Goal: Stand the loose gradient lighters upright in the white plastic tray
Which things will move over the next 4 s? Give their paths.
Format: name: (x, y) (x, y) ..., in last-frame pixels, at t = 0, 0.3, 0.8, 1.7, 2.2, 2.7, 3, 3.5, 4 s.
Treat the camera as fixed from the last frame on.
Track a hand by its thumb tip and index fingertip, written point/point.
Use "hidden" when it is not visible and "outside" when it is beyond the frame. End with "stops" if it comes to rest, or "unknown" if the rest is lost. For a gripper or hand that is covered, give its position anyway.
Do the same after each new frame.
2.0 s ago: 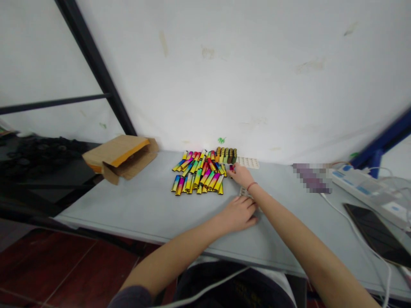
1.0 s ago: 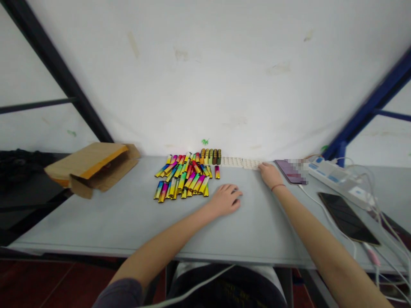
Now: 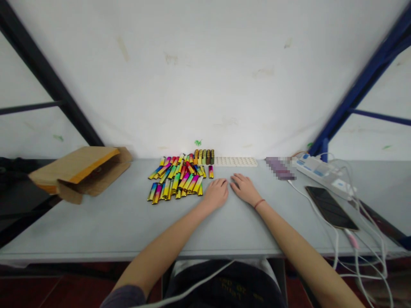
white plastic tray: (246, 162) (246, 162) (246, 162) (249, 164) (247, 177) (245, 181) (247, 182) (244, 182) (243, 183)
silver-gold gradient lighter: (198, 184) (198, 184) (198, 184) (198, 184) (202, 179) (206, 174) (209, 171) (211, 178) (209, 177)
left hand: (227, 188)/(229, 184) (227, 192)/(229, 184) (227, 193)/(229, 185) (228, 194)/(229, 186) (212, 180)/(211, 180) (202, 181)/(200, 183) (205, 172)/(209, 177) (213, 167)/(214, 176) (206, 165)/(211, 180)
right hand: (232, 184)/(230, 178) (232, 184)/(230, 178) (232, 184)/(230, 178) (247, 175)/(249, 171) (244, 182)/(246, 172) (239, 187)/(243, 176) (247, 191)/(253, 175) (245, 189)/(248, 177) (244, 189)/(249, 175)

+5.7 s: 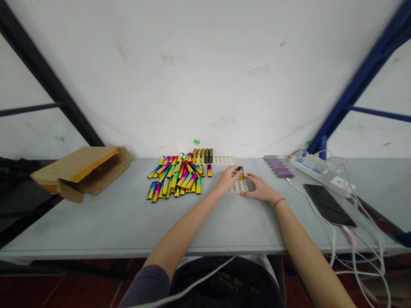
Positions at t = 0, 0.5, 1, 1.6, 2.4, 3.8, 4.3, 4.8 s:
magenta-gold gradient lighter: (209, 170) (209, 170) (214, 170) (219, 169) (214, 180) (212, 178) (216, 177) (219, 175)
left hand: (241, 171)/(243, 169) (245, 174)/(246, 172) (210, 167)/(209, 168) (221, 172)/(221, 172) (211, 165)/(218, 179) (209, 167)/(213, 180) (213, 162)/(220, 177) (222, 171)/(220, 176)

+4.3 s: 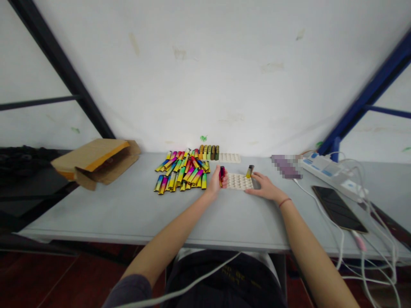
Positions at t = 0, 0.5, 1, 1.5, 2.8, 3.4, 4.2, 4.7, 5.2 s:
magenta-gold gradient lighter: (222, 174) (225, 172) (244, 171) (247, 172) stops
green-gold gradient lighter: (204, 181) (204, 181) (204, 181) (204, 181) hidden (219, 169) (215, 170) (213, 170) (221, 167)
left hand: (220, 159)/(225, 174) (228, 168)/(226, 173) (245, 173)/(245, 172) (251, 174)/(247, 171) (206, 177)/(203, 176) (224, 167)/(220, 169) unknown

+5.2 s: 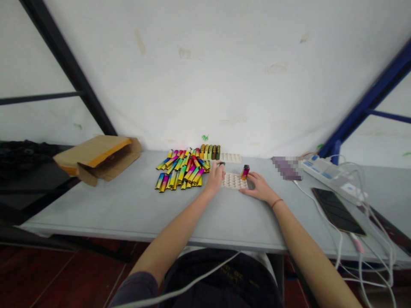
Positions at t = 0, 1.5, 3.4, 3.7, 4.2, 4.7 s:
green-gold gradient lighter: (222, 167) (245, 175) stops
left hand: (222, 164)/(223, 166) (211, 166)/(212, 164) unknown

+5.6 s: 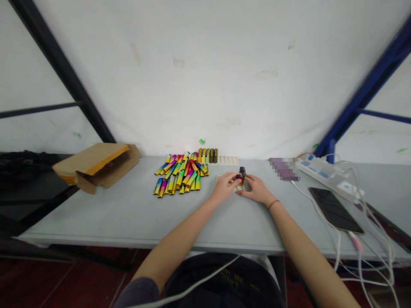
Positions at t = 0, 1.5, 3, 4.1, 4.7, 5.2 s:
blue-gold gradient lighter: hidden (208, 168) (215, 173) (215, 171) (238, 178) (242, 181)
left hand: (240, 180)/(242, 177) (209, 172)/(207, 170) (212, 162)/(215, 176) (214, 164)/(217, 170) (240, 181)/(241, 178) (244, 184)/(245, 178)

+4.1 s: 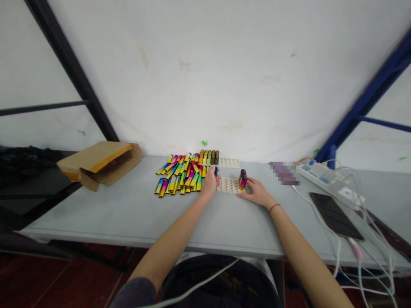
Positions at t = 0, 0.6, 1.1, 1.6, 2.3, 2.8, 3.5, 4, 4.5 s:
blue-gold gradient lighter: (216, 173) (239, 180) (243, 184) stops
pale gold gradient lighter: hidden (208, 171) (208, 171) (208, 171) (213, 174) (216, 176) (216, 173) (213, 175) (212, 174)
left hand: (215, 165)/(218, 172) (240, 184)/(242, 181) (245, 187)/(246, 180) (243, 187)/(245, 179) (213, 175)/(214, 173) (215, 178)/(215, 178) (216, 163)/(216, 169) (209, 160)/(215, 170) (209, 167)/(213, 176)

